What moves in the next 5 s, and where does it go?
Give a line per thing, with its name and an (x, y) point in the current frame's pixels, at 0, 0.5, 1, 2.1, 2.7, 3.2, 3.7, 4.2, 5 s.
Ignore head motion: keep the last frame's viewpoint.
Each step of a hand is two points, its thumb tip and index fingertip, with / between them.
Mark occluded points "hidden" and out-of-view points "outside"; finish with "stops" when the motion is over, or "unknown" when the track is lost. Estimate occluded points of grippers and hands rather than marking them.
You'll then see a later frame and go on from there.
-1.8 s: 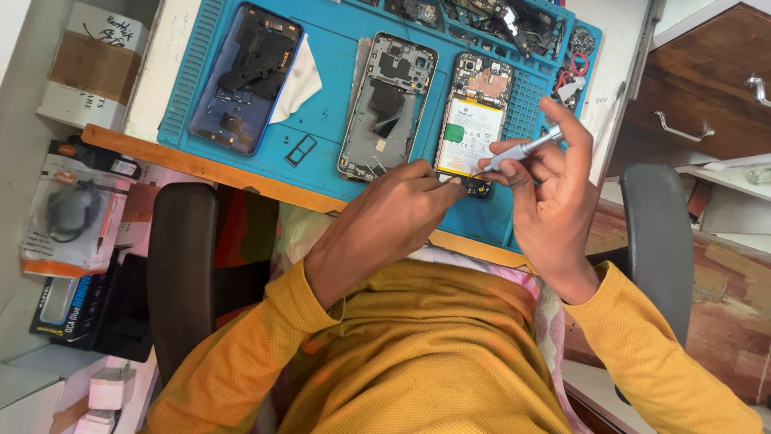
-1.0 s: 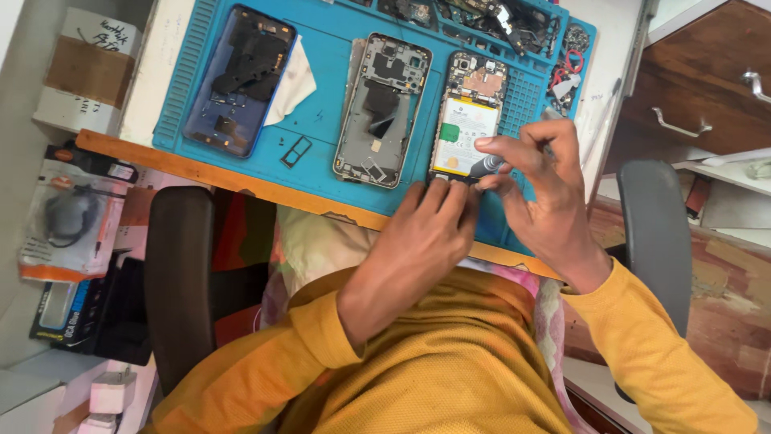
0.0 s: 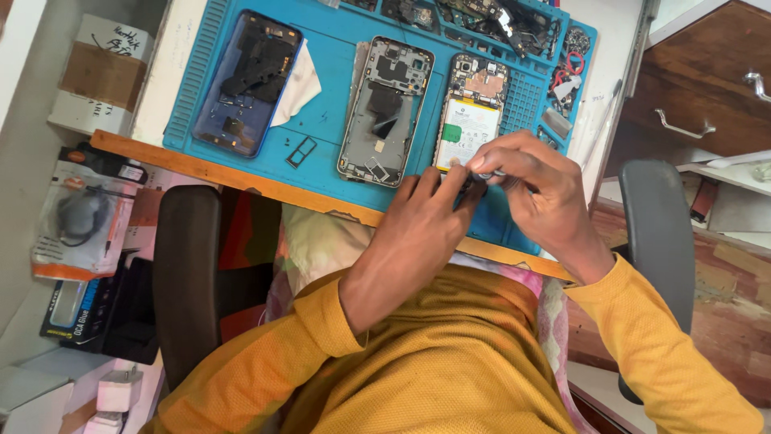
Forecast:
silver precision screwdriver: (487, 176) (498, 163) (495, 171) (512, 171) (505, 177) (512, 185) (532, 185) (529, 185) (576, 148)
left hand: (448, 220)/(469, 183) (451, 219)/(472, 176) (444, 222)/(470, 179) (426, 211)/(444, 180) (424, 213)/(442, 186) (428, 203)/(440, 174) (420, 190)/(439, 161) (428, 204)/(415, 203) (408, 171)/(372, 79)
right hand: (487, 176)/(484, 157) (493, 171)/(504, 140) (499, 167)/(478, 138) (496, 165)/(486, 131) (491, 162)/(481, 129) (501, 160)/(486, 133) (506, 164)/(494, 130) (506, 166)/(497, 129) (547, 141)/(583, 82)

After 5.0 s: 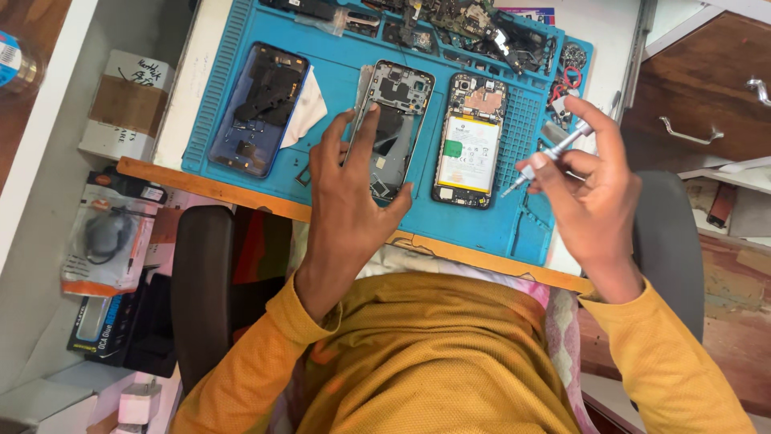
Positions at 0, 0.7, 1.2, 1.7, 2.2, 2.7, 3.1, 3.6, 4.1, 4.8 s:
silver precision screwdriver: (545, 158) (527, 178) (534, 179) (521, 187) (521, 187) (521, 187) (521, 187) (521, 187) hidden hidden
silver phone midframe: (388, 133) (363, 72) (352, 72) (341, 72) (293, 46) (336, 56) (390, 73) (441, 85) (482, 111) (473, 109)
left hand: (409, 189)/(371, 107) (352, 132)/(355, 107) (325, 117)/(339, 109) (306, 112)/(323, 100) (260, 98)/(281, 87) (275, 108)/(314, 99) (321, 128)/(358, 127) (350, 145)/(393, 144) (427, 196)/(450, 191) (437, 204)/(456, 204)
right hand: (538, 156)/(568, 100) (509, 170)/(518, 137) (517, 154)/(528, 125) (409, 204)/(398, 173) (414, 205)/(394, 176) (408, 128)/(401, 112) (394, 125)/(398, 111) (482, 111)/(486, 78) (472, 147)/(476, 122) (470, 146)/(477, 120)

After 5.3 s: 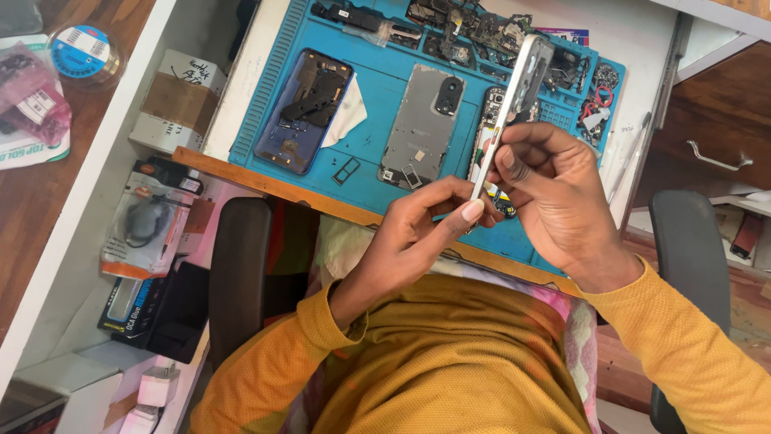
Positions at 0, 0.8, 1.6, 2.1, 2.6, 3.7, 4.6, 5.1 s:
silver phone midframe: (512, 118) (520, 117) (511, 117) (507, 114) (499, 116) (440, 131) (414, 186) (447, 212)
left hand: (474, 208)/(489, 213) (468, 199)/(485, 196) (467, 198)/(484, 195) (466, 200)/(485, 200) (455, 193)/(473, 197) (422, 175)/(434, 185) (404, 176)/(421, 111) (450, 226)/(449, 137)
right hand: (510, 156)/(510, 139) (519, 153)/(536, 135) (509, 153)/(507, 134) (508, 156)/(484, 136) (492, 166)/(477, 130) (477, 203)/(473, 154) (471, 212)/(466, 185) (459, 189)/(463, 165)

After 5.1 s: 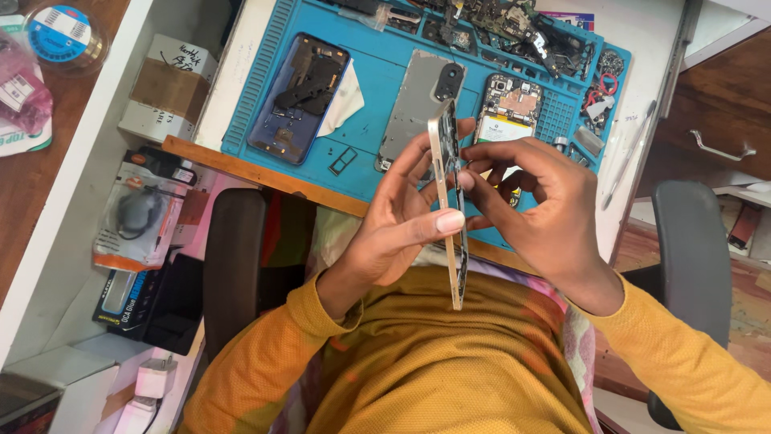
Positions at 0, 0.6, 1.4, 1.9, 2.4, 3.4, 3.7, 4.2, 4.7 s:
silver phone midframe: (449, 205) (451, 199) (384, 153) (385, 155) (389, 167) (433, 170) (443, 169) (446, 165) (451, 156)
opened phone with white battery: (506, 133) (506, 133) (502, 142) (497, 137) (527, 135) (482, 142) (466, 161) (456, 162) (460, 158)
left hand: (453, 220)/(452, 126) (455, 207)/(450, 121) (372, 138)/(376, 92) (377, 139)/(376, 94) (376, 149)/(377, 105) (431, 158)/(415, 97) (442, 156)/(420, 102) (443, 153)/(421, 108) (440, 137)/(417, 109)
right hand: (462, 181)/(466, 156) (461, 169)/(465, 143) (472, 164)/(554, 93) (485, 160)/(526, 109) (546, 130)/(535, 103) (481, 179)/(505, 108) (474, 194)/(484, 128) (475, 188)/(476, 125) (478, 167)/(477, 97)

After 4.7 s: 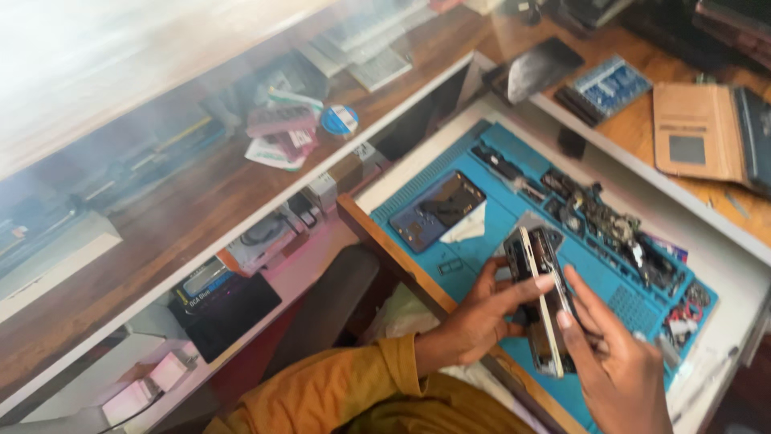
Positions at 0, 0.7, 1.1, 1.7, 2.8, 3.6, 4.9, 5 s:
silver phone midframe: (538, 301) (531, 295) (532, 288) (567, 293) (560, 278) (565, 308) (553, 307) (552, 300)
opened phone with white battery: (553, 301) (538, 301) (537, 292) (567, 297) (562, 281) (566, 311) (555, 310) (554, 303)
left hand: (541, 282)/(519, 260) (540, 291)/(526, 248) (535, 283)/(528, 251) (534, 271)/(536, 252) (533, 266)/(511, 229) (525, 250)/(533, 257) (522, 243)/(531, 269) (506, 235)/(521, 259)
right hand: (561, 316)/(574, 269) (551, 331)/(558, 294) (543, 338)/(550, 291) (612, 331)/(595, 301) (567, 344)/(561, 325) (627, 342)/(602, 333) (614, 333)/(602, 328) (600, 345)/(586, 326)

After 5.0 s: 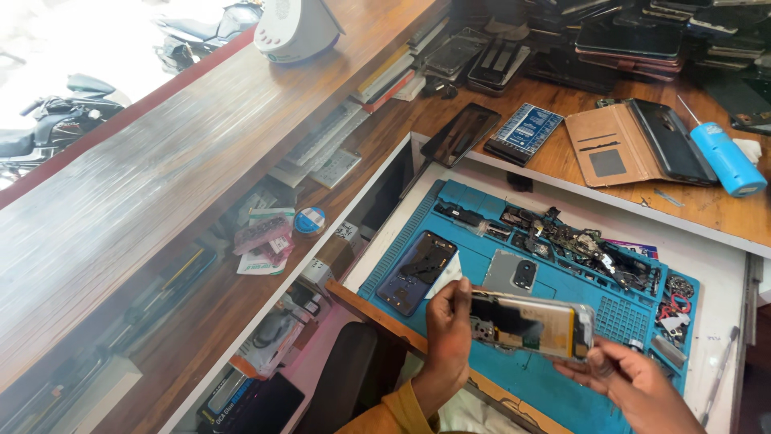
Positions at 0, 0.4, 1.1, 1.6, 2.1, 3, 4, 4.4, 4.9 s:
silver phone midframe: (530, 325) (533, 323) (550, 299) (556, 322) (538, 326) (547, 340) (557, 341) (552, 338) (548, 341)
opened phone with white battery: (532, 328) (536, 325) (553, 302) (557, 325) (539, 328) (548, 342) (558, 345) (553, 342) (549, 345)
left hand: (463, 282)/(484, 299) (465, 279)/(482, 299) (488, 304)/(498, 297) (488, 315)/(499, 307) (472, 306)/(482, 301) (498, 315)/(507, 302) (522, 326)/(534, 314) (519, 313)/(531, 305) (525, 316)/(526, 313)
right hand: (592, 353)/(578, 338) (594, 347)/(578, 334) (607, 321)/(588, 318) (615, 329)/(590, 315) (588, 347)/(569, 329) (581, 323)/(553, 327) (591, 329)/(562, 326) (587, 330)/(560, 322) (585, 334)/(559, 331)

